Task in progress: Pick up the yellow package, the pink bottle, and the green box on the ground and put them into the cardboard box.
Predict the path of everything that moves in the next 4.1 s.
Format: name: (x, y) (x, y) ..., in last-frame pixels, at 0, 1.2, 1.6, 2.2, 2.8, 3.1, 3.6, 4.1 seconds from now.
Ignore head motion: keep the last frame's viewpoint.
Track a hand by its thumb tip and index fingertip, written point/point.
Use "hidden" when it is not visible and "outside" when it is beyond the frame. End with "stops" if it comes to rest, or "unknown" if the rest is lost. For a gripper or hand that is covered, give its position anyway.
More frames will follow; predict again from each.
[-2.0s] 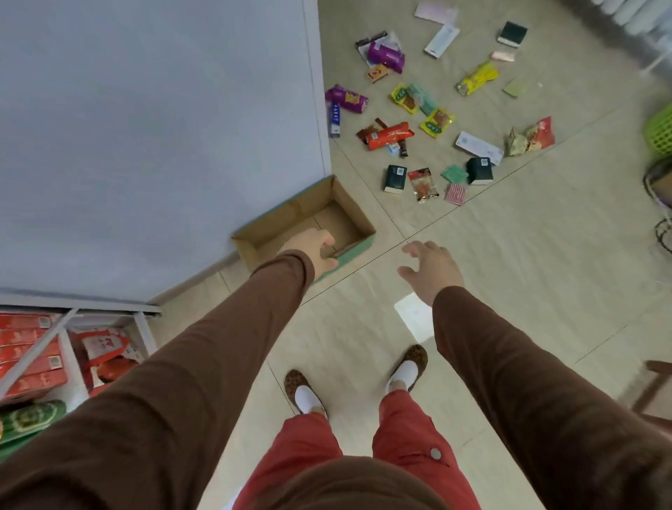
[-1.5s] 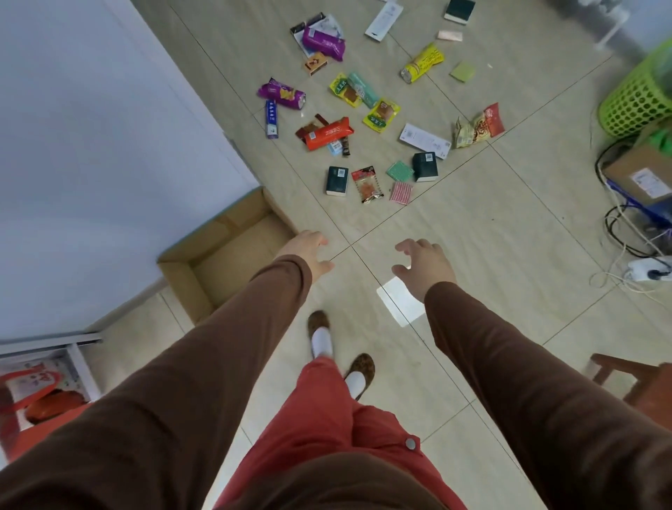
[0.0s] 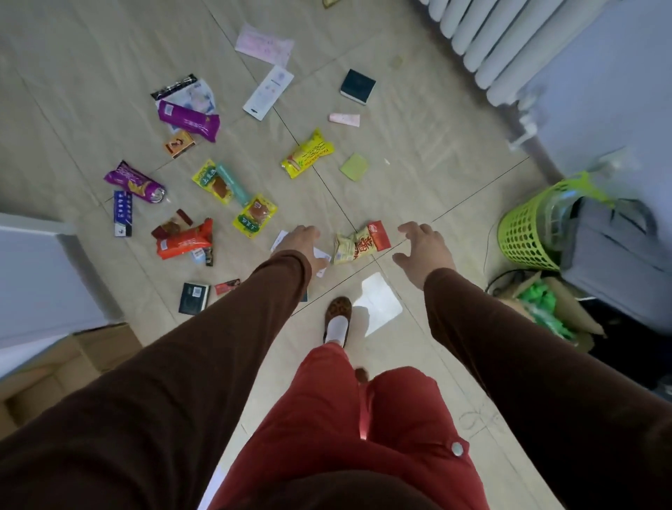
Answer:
long yellow snack package: (307, 155) (307, 155) (307, 155) (307, 155) (308, 152) (309, 158) (329, 150) (342, 186)
yellow-green square pad: (355, 167) (355, 167) (355, 167) (355, 163) (312, 146) (318, 152) (333, 144) (344, 177)
small pink bottle: (344, 120) (344, 120) (344, 120) (336, 126) (352, 86) (352, 89) (347, 109) (343, 132)
dark green box: (357, 86) (357, 86) (357, 86) (357, 86) (353, 87) (353, 90) (346, 111) (344, 135)
left hand: (325, 260)/(315, 236) (369, 130)/(352, 126) (355, 148)/(342, 144) (352, 164)/(346, 165) (317, 153)/(300, 146) (324, 156)/(300, 152) (337, 144)/(322, 155) (346, 172)/(334, 192)
right hand: (398, 254)/(401, 230) (389, 84)/(384, 75) (352, 107)/(348, 100) (343, 128)/(340, 122) (353, 99)/(357, 74) (350, 105)/(359, 73) (355, 120)/(349, 101) (356, 146)/(340, 127)

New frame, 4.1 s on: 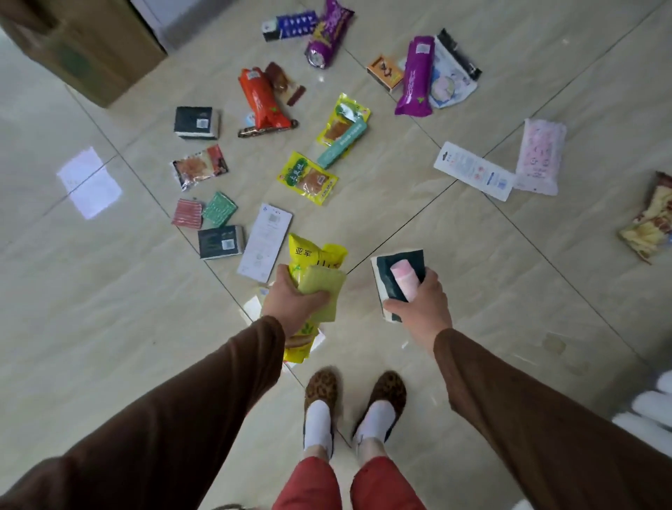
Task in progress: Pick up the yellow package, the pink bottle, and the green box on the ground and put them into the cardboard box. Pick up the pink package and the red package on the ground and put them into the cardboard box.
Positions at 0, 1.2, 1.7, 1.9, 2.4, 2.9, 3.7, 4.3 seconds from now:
long yellow snack package: (308, 289) outside outside outside outside outside outside outside
yellow-green square pad: (321, 291) outside outside outside outside outside outside outside
small pink bottle: (406, 280) outside outside outside outside outside outside outside
dark green box: (398, 282) (93, 173) (49, 87) (48, 66) (84, 30) (102, 31) (94, 39) (94, 39)
left hand: (329, 293)/(302, 278) outside outside outside outside outside outside outside
right hand: (383, 304)/(416, 275) outside outside outside outside outside outside outside

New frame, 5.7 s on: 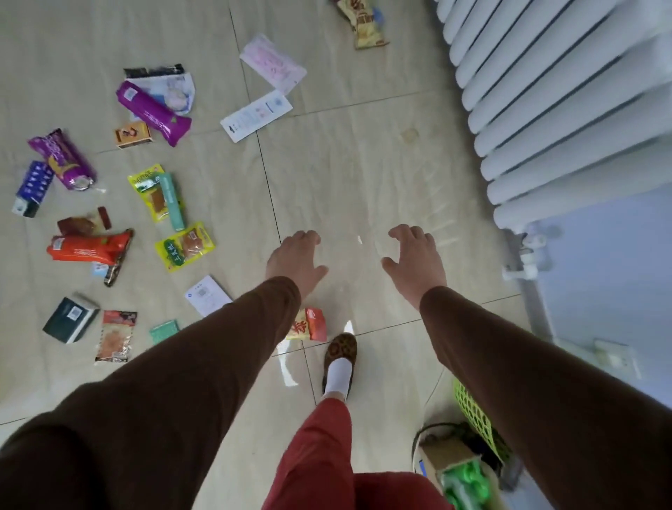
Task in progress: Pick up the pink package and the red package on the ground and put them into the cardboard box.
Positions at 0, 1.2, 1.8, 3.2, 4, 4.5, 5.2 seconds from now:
flat pink package: (273, 63) (273, 63) (273, 63) (262, 105) (227, 104) (206, 150) (239, 380)
white blister card package: (256, 116) (256, 116) (256, 116) (254, 104) (206, 75) (150, 111) (152, 404)
red and gold snack bag: (362, 22) (362, 22) (362, 22) (296, 55) (236, 40) (186, 73) (181, 297)
left hand: (325, 264)/(317, 240) (307, 16)/(296, 7) (295, 32)/(283, 31) (261, 110)/(250, 112) (227, 109)/(225, 114) (211, 146)/(217, 160) (234, 372)/(245, 387)
right hand: (389, 258)/(391, 234) outside outside (295, 51)/(296, 43) (235, 38)/(235, 29) (179, 67)/(173, 61) (172, 299)/(154, 285)

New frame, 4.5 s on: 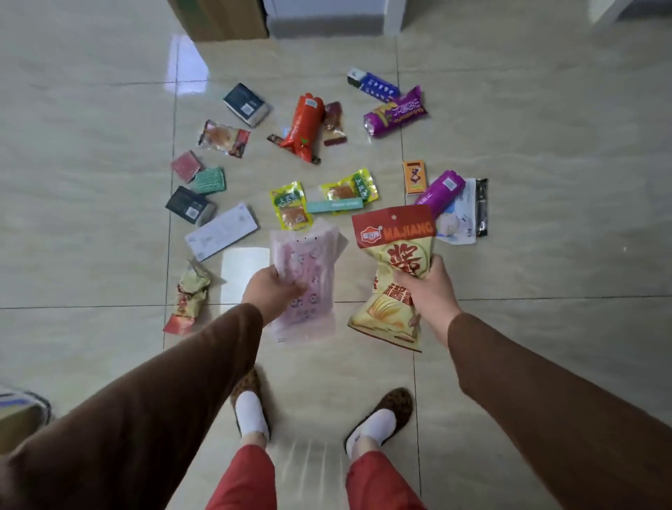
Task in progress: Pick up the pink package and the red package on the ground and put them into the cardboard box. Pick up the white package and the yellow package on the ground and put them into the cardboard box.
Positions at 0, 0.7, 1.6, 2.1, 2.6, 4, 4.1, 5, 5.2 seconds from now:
flat pink package: (303, 282) (95, 283) outside outside outside outside stops
white blister card package: (334, 240) (94, 218) outside outside outside outside stops
red and gold snack bag: (393, 277) (181, 244) (49, 165) (58, 75) outside outside stops
left hand: (307, 288)/(294, 290) (38, 281)/(42, 282) outside outside outside outside outside outside outside/(25, 47)
right hand: (397, 272)/(412, 264) (119, 236)/(146, 218) outside outside outside outside outside outside/(2, 35) outside

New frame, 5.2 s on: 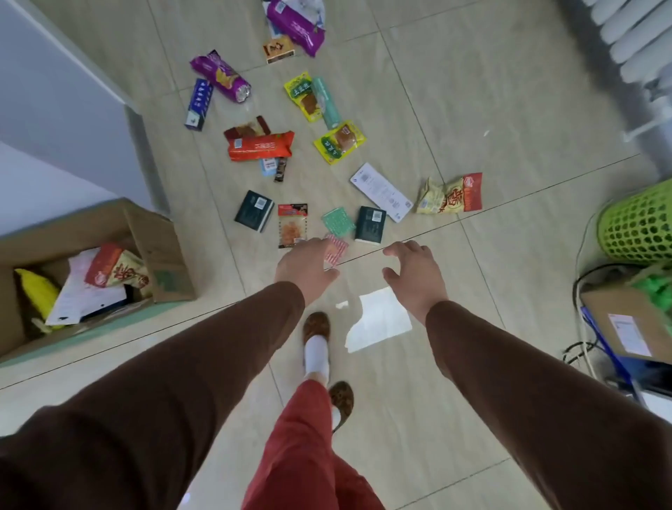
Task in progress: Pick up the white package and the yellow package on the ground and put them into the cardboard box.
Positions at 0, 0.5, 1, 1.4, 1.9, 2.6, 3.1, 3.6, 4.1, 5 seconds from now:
white card package with barcode: (381, 191) (381, 191) (381, 191) (381, 191) (395, 183) (376, 219) (382, 229) (373, 227) (316, 286) (131, 395)
red and gold snack bag: (449, 195) (449, 195) (449, 195) (443, 200) (449, 198) (344, 163) (352, 172) (385, 173) (338, 218) (201, 306)
dark green box with barcode: (370, 224) (370, 224) (370, 224) (370, 224) (370, 224) (358, 221) (363, 228) (352, 233) (290, 302) (89, 417)
left hand: (336, 268)/(333, 250) (396, 198)/(391, 187) (405, 188)/(382, 187) (392, 193)/(363, 201) (399, 190)/(389, 188) (375, 222)/(359, 222) (382, 222)/(359, 222) (379, 209)/(358, 219) (325, 275)/(301, 290) (78, 430)/(52, 441)
right hand: (389, 270)/(387, 253) (449, 196)/(449, 182) (455, 187)/(454, 168) (440, 204)/(440, 179) (436, 180)/(441, 183) (345, 150)/(344, 142) (346, 162)/(344, 143) (372, 153)/(373, 152) (321, 208)/(327, 204) (120, 335)/(133, 324)

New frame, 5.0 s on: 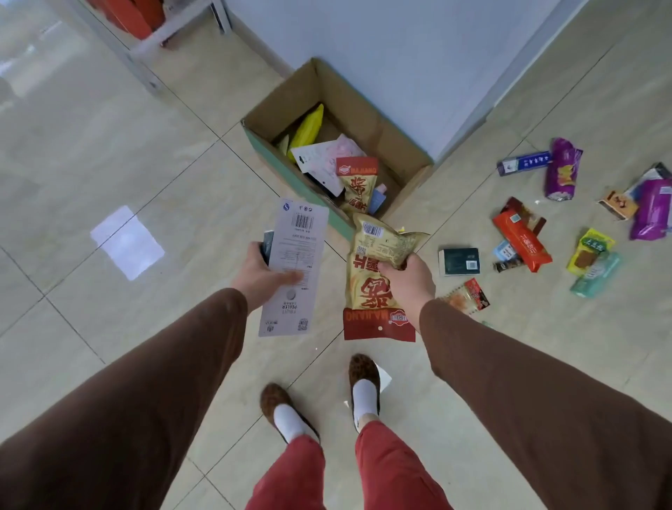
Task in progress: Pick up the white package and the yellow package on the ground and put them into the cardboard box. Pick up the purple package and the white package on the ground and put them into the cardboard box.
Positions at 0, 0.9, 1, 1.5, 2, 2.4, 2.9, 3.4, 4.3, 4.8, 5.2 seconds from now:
white card package with barcode: (294, 267) (289, 155) (300, 139) (335, 154) (335, 154) (335, 154) (335, 154) (335, 154) hidden hidden hidden
red and gold snack bag: (380, 278) (351, 195) (356, 185) (358, 177) (358, 177) (358, 177) (358, 177) (358, 177) hidden hidden hidden
dark green box with barcode: (268, 246) (275, 126) (285, 111) (317, 138) (317, 138) (317, 138) (317, 138) (317, 138) hidden hidden hidden
left hand: (299, 277)/(276, 256) (277, 118)/(265, 103) (291, 98)/(278, 91) (290, 98)/(290, 89) (332, 129)/(345, 116) (409, 249)/(423, 234) (532, 320)/(539, 305) (640, 347)/(641, 330) outside outside outside
right hand: (377, 261)/(387, 264) (342, 136)/(350, 144) (347, 125)/(354, 133) (344, 134)/(354, 140) (367, 179)/(383, 177) (449, 313)/(466, 305) (566, 380)/(577, 370) outside outside outside outside

